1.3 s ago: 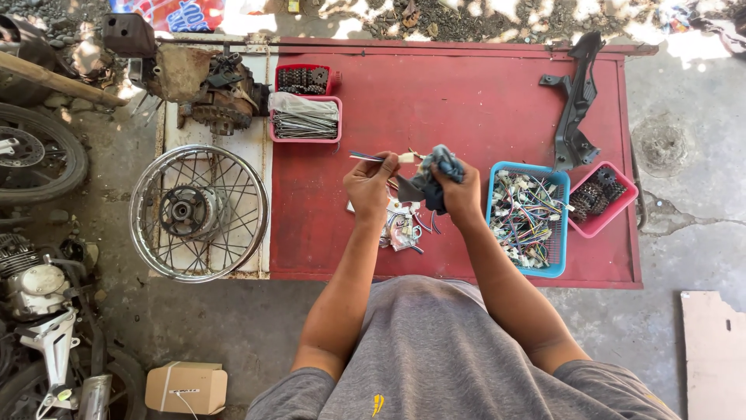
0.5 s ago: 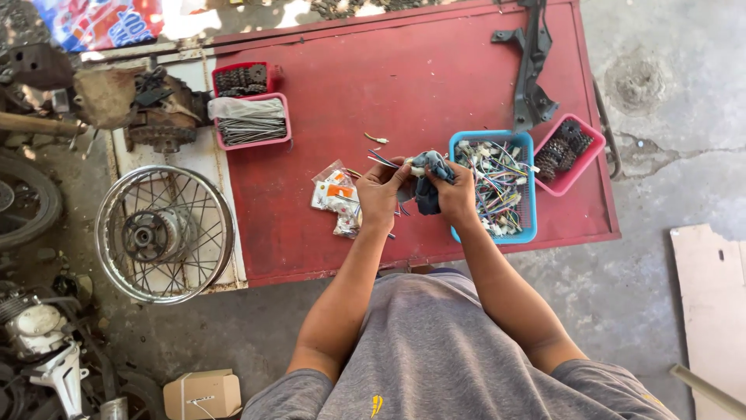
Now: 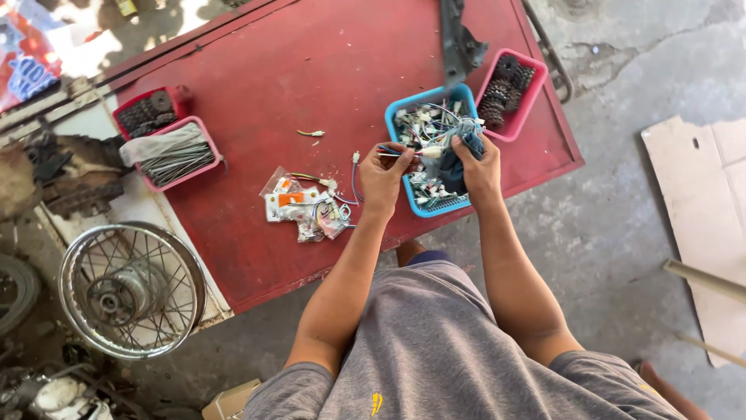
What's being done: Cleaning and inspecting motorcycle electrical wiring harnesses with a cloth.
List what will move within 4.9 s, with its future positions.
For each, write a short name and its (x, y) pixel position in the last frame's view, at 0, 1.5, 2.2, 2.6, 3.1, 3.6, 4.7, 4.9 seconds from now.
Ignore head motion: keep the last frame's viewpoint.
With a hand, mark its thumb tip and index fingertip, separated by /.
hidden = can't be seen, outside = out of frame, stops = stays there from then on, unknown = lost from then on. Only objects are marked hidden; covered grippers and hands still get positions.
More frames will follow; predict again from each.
blue-grey cloth: (459, 155) (444, 156) (357, 213) (356, 203) (360, 220) (346, 203) (331, 193) (328, 192)
white connector with blue and dark wires: (410, 153) (418, 156) (321, 209) (330, 218) (336, 229) hidden hidden hidden
white connector with red, yellow and green wires: (314, 178) (314, 178) (314, 178) (314, 178) (320, 184) (297, 176) (282, 213) (279, 217)
left hand: (411, 151)/(404, 148) (416, 162)/(420, 160) (334, 213)/(337, 211) (345, 205)/(339, 208) (348, 216)/(347, 214) (336, 192)/(339, 194) (323, 221)/(324, 211) (311, 225)/(317, 213)
right hand: (452, 137)/(457, 148) (439, 148)/(458, 118) (351, 194)/(350, 192) (352, 199)/(365, 183) (353, 219)/(358, 206) (341, 203)/(338, 194) (329, 185)/(336, 191) (327, 191)/(332, 193)

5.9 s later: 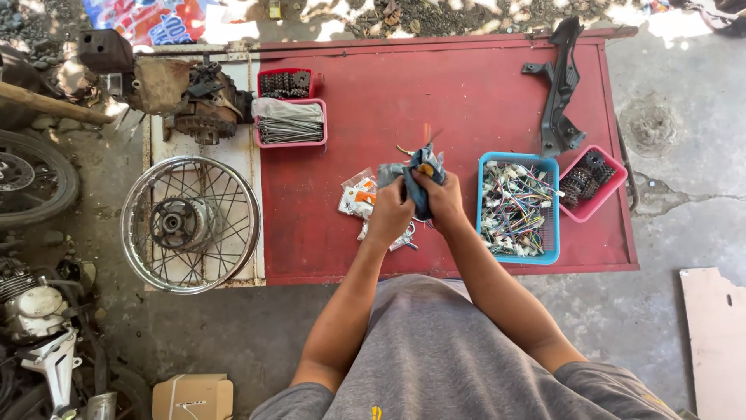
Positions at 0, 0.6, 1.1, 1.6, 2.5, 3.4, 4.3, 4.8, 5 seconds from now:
blue-grey cloth: (417, 181) (425, 180) (430, 176) (431, 171) (458, 157) (425, 171) (457, 147) (421, 175) (419, 176)
white connector with red, yellow and green wires: (428, 144) (441, 144) (446, 143) (447, 141) (441, 172) (422, 133) (416, 131) (382, 145) (382, 154)
left hand: (412, 192)/(415, 192) (416, 189)/(423, 195) (418, 183)/(425, 192) (420, 174)/(428, 179) (432, 181)/(433, 198) (413, 164)/(409, 156) (412, 160)/(411, 154) stops
right hand: (411, 170)/(418, 178) (427, 173)/(430, 175) (431, 170)/(434, 170) (434, 165)/(434, 173) (463, 148)/(464, 155) (425, 163)/(423, 171) (468, 135)/(466, 137) (404, 173)/(411, 168) (404, 169)/(411, 167)

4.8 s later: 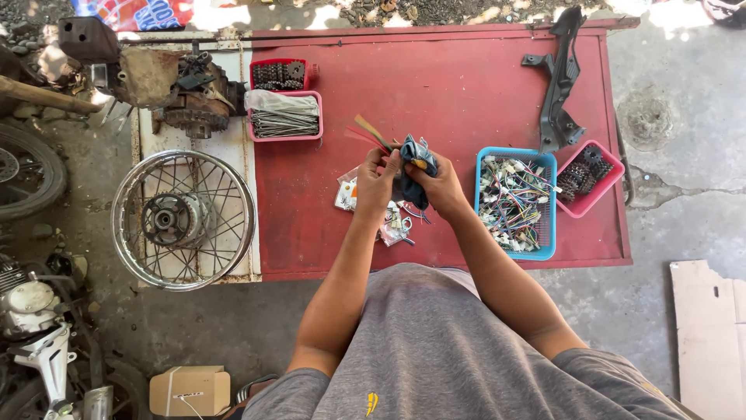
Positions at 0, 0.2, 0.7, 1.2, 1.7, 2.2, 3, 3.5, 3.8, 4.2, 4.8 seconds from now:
blue-grey cloth: (416, 169) (415, 170) (419, 171) (406, 170) (407, 169) (432, 160) (419, 174) (420, 174) (417, 177) (431, 172) (429, 176)
white connector with red, yellow and green wires: (377, 139) (377, 148) (380, 152) (370, 164) (369, 170) (379, 171) (380, 164) (380, 155) (382, 163) stops
left hand: (400, 152)/(401, 149) (404, 152)/(404, 148) (407, 159)/(400, 157) (398, 161)/(391, 159) (391, 160)/(386, 162) (400, 164)/(390, 165) (409, 167)/(396, 159) (407, 160)/(399, 155) (407, 164)/(404, 167) (408, 170)/(409, 170) (410, 171)/(407, 169)
right hand: (399, 167)/(406, 162) (400, 163)/(406, 161) (412, 159)/(415, 171) (403, 175)/(406, 165) (399, 178)/(404, 167) (445, 145)/(446, 155) (408, 166)/(415, 173) (415, 177)/(419, 172) (408, 177)/(415, 172) (427, 168)/(430, 168) (434, 170)/(432, 177)

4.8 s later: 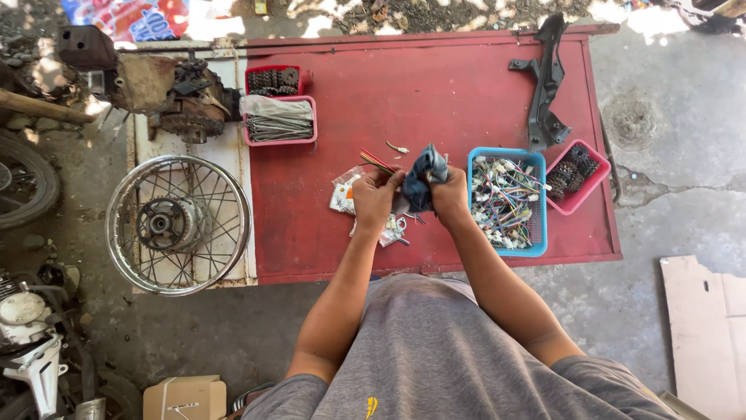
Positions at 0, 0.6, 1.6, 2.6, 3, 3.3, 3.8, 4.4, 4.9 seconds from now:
blue-grey cloth: (422, 178) (419, 180) (417, 182) (415, 180) (423, 178) (420, 169) (426, 172) (441, 170) (427, 175)
right hand: (427, 172)/(425, 179) (411, 176)/(415, 178) (409, 177)/(416, 182) (413, 179)/(419, 184) (431, 170)/(430, 177) (410, 168)/(416, 176) (423, 162)/(425, 174) (449, 157)/(446, 169) (434, 176)/(429, 179)

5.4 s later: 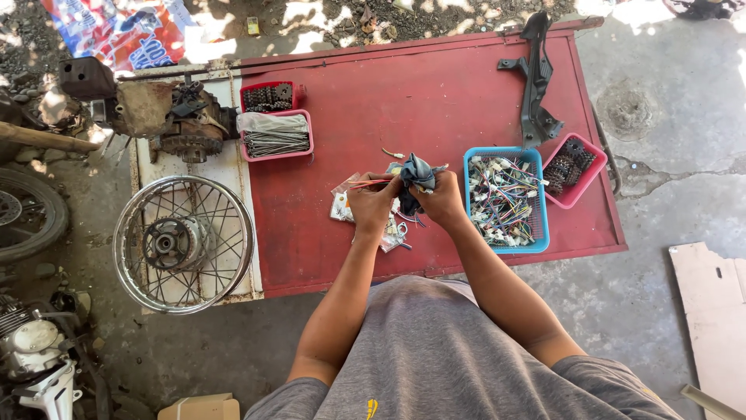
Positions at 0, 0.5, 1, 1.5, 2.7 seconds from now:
right hand: (412, 187)/(411, 185) (427, 169)/(429, 177) (420, 177)/(422, 187) (406, 187)/(411, 182) (406, 179)/(411, 181)

